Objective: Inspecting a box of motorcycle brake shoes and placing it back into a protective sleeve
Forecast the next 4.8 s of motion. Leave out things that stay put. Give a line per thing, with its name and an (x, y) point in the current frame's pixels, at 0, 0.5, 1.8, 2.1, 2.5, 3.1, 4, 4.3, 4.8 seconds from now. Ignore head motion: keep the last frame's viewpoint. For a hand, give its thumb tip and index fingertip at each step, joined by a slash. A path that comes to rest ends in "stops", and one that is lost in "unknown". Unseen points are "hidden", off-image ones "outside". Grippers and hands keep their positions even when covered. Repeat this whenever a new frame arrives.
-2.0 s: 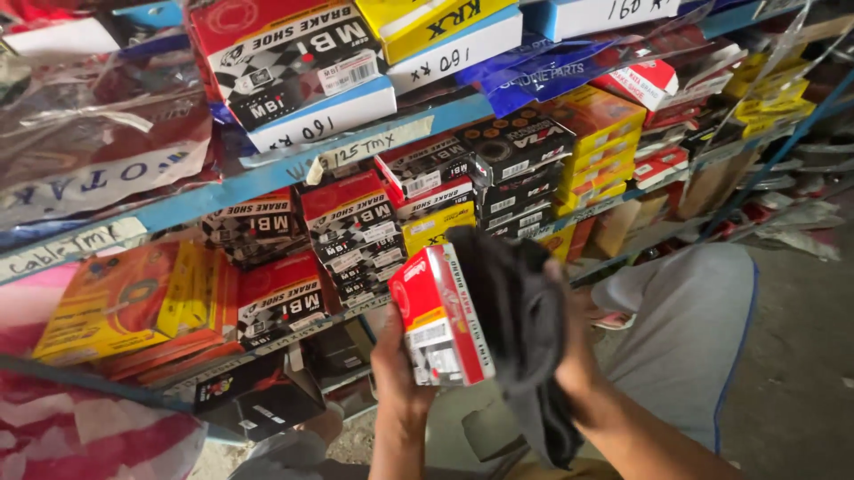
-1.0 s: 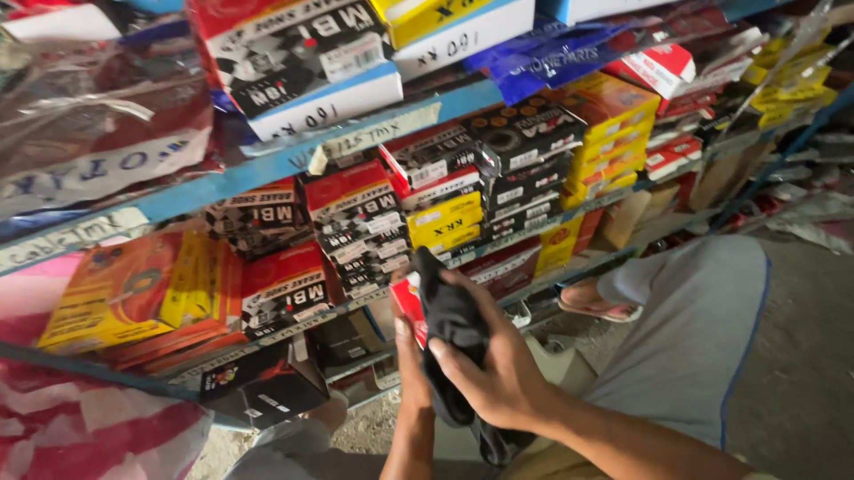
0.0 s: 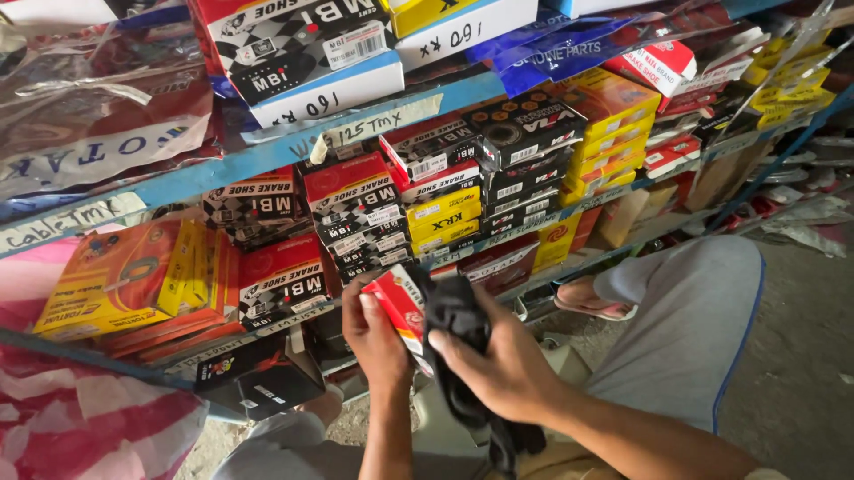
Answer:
red and black MBI brake shoe box: (404, 309) (431, 325) (421, 327) (392, 311) (427, 332) (387, 320) (402, 280) (373, 328) (396, 264)
black cloth: (460, 333) (460, 285) (444, 284) (442, 349) (452, 284) (428, 357) (386, 349) (404, 302) (369, 325)
left hand: (371, 294)/(378, 277) (410, 299)/(401, 280) (401, 296)/(397, 280) (353, 292)/(363, 281) (415, 299)/(406, 282) (389, 310)/(370, 266) (349, 324)/(380, 266) (340, 314)/(373, 273) (328, 316)/(371, 259)
right hand: (438, 345)/(434, 318) (442, 291)/(443, 271) (423, 296)/(421, 271) (419, 355)/(417, 331) (438, 280)/(434, 267) (417, 386)/(421, 328) (386, 401)/(360, 345) (401, 335)/(387, 281) (370, 374)/(343, 317)

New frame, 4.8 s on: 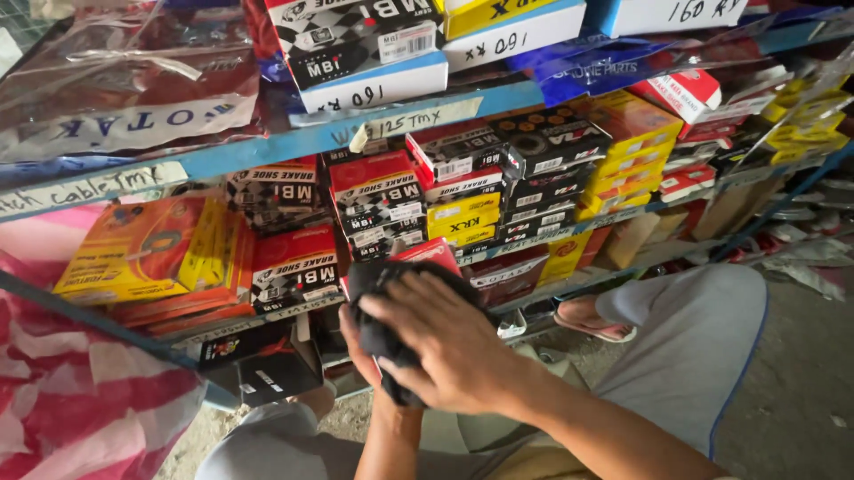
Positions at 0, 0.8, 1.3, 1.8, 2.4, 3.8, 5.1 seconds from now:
red and black MBI brake shoe box: (420, 259) (404, 316) (413, 291) (418, 302) (413, 305) (419, 308) (432, 276)
black cloth: (394, 313) (449, 297) (469, 322) (481, 321) (480, 341) (475, 346) (478, 356)
left hand: (350, 302)/(396, 251) (383, 316)/(408, 283) (381, 289)/(366, 259) (373, 293)/(361, 266) (376, 298)/(367, 261) (391, 302)/(378, 252) (393, 298)/(371, 272)
right hand: (390, 362)/(371, 302) (429, 303)/(422, 246) (456, 320)/(450, 265) (469, 317)/(459, 252) (479, 355)/(461, 281) (499, 358)/(493, 302) (489, 315)/(486, 318)

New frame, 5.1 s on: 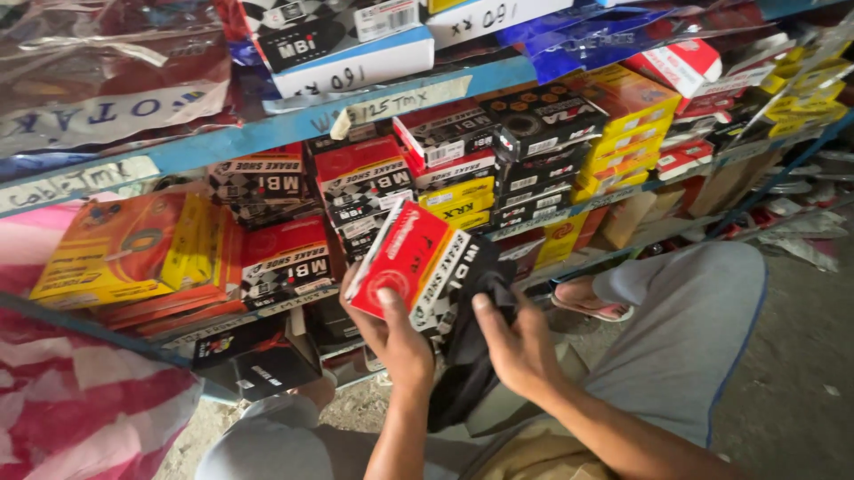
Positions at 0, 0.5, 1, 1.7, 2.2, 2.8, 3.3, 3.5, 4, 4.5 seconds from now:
red and black MBI brake shoe box: (422, 269) (384, 300) (251, 329) (207, 285) (194, 273) (199, 270) (219, 279) stops
black cloth: (472, 349) (503, 336) (408, 355) (337, 347) (327, 346) (316, 350) (318, 346) (322, 341) (432, 284) (460, 190)
left hand: (382, 295)/(358, 268) (396, 310)/(351, 267) (286, 364)/(244, 287) (201, 331)/(204, 312) (234, 317)/(205, 313) (245, 310)/(208, 308) (256, 302)/(221, 307) (257, 304)/(224, 309) (314, 256)/(268, 201) (331, 114)/(253, 43)
right hand: (482, 308)/(479, 310) (510, 306)/(512, 309) (379, 366)/(367, 308) (315, 337)/(311, 295) (301, 344)/(310, 299) (297, 358)/(311, 286) (307, 352)/(317, 277) (315, 349)/(322, 274) (406, 286)/(414, 147) (421, 147)/outside

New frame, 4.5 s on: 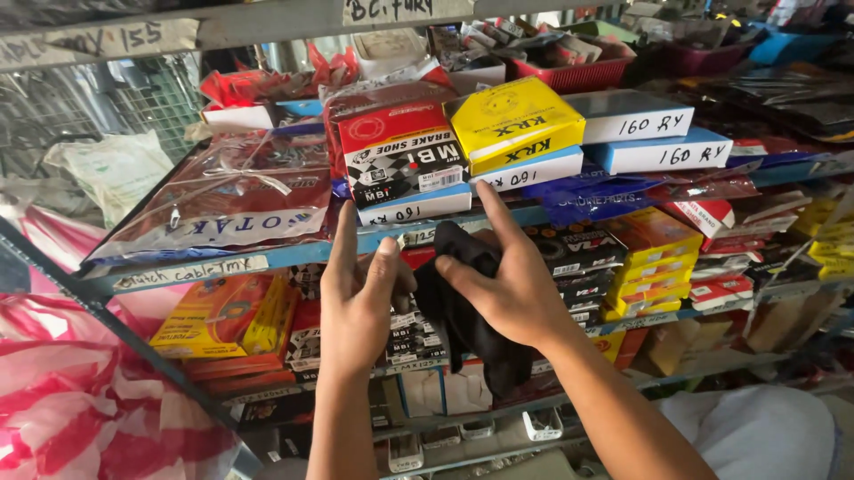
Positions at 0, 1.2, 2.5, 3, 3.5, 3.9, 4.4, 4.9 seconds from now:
red and black MBI brake shoe box: (399, 149) (402, 154) (398, 200) (409, 269) (407, 314) (383, 345) (400, 359) (386, 343)
black cloth: (467, 300) (469, 293) (481, 326) (474, 392) (474, 420) (497, 418) (415, 324) (396, 338)
left hand: (389, 248)/(350, 200) (398, 251)/(347, 202) (346, 252)/(324, 252) (395, 379)/(315, 304) (441, 411)/(285, 333) (368, 401)/(294, 327) (341, 347)/(392, 313) (345, 359)/(394, 313)
right hand: (442, 270)/(473, 179) (436, 258)/(463, 183) (465, 271)/(467, 249) (481, 335)/(462, 344) (447, 385)/(428, 365) (487, 417)/(470, 398) (419, 375)/(406, 322) (377, 387)/(375, 329)

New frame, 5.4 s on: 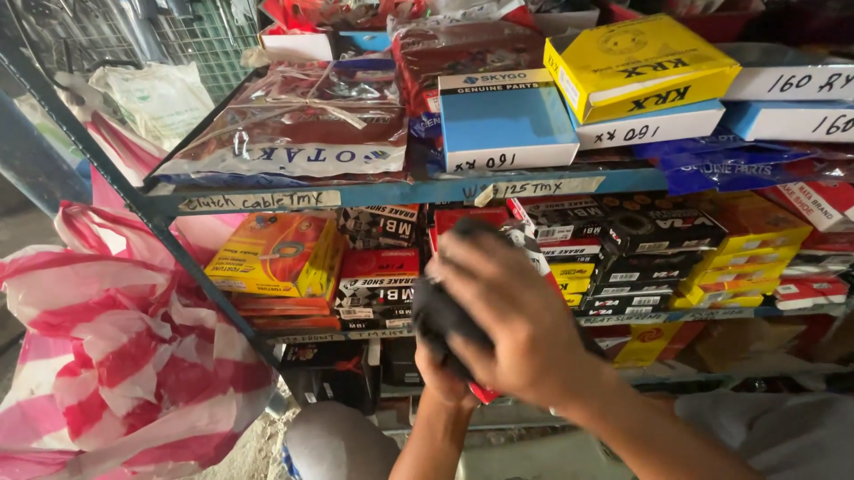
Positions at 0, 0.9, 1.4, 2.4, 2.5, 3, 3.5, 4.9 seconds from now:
red and black MBI brake shoe box: (483, 313) (444, 312) (499, 268) (485, 284) (499, 281) (496, 285) (477, 309) (493, 318)
black cloth: (450, 307) (483, 289) (456, 315) (474, 358) (464, 352) (488, 350) (528, 295) (552, 295)
left hand: (416, 309)/(461, 278) (383, 310)/(429, 263) (409, 306)/(453, 274) (406, 302)/(452, 255) (411, 302)/(457, 255) (426, 302)/(469, 244) (431, 302)/(472, 248) (451, 333)/(490, 285)
right hand: (452, 323)/(439, 267) (477, 312)/(476, 257) (457, 335)/(450, 279) (476, 396)/(460, 338) (463, 389)/(444, 329) (482, 385)/(468, 337) (519, 295)/(525, 261) (528, 282)/(555, 302)

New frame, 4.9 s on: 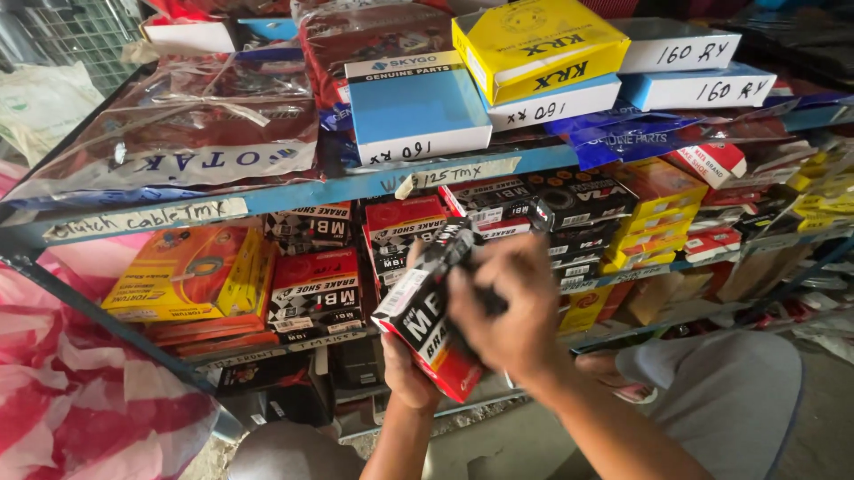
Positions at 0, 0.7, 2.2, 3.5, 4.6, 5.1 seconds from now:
red and black MBI brake shoe box: (430, 315) (406, 311) (400, 299) (394, 293) (428, 313) (409, 277)
black cloth: (478, 287) (452, 310) (460, 302) (442, 353) (471, 266) (410, 349)
left hand: (387, 337)/(424, 280) (368, 338)/(396, 245) (364, 324)/(386, 244) (322, 319)/(353, 250) (370, 320)/(410, 258) (362, 317)/(405, 265)
right hand: (453, 276)/(481, 294) (426, 297)/(446, 268) (443, 297)/(452, 275) (430, 355)/(431, 332) (450, 260)/(458, 243) (420, 358)/(407, 298)

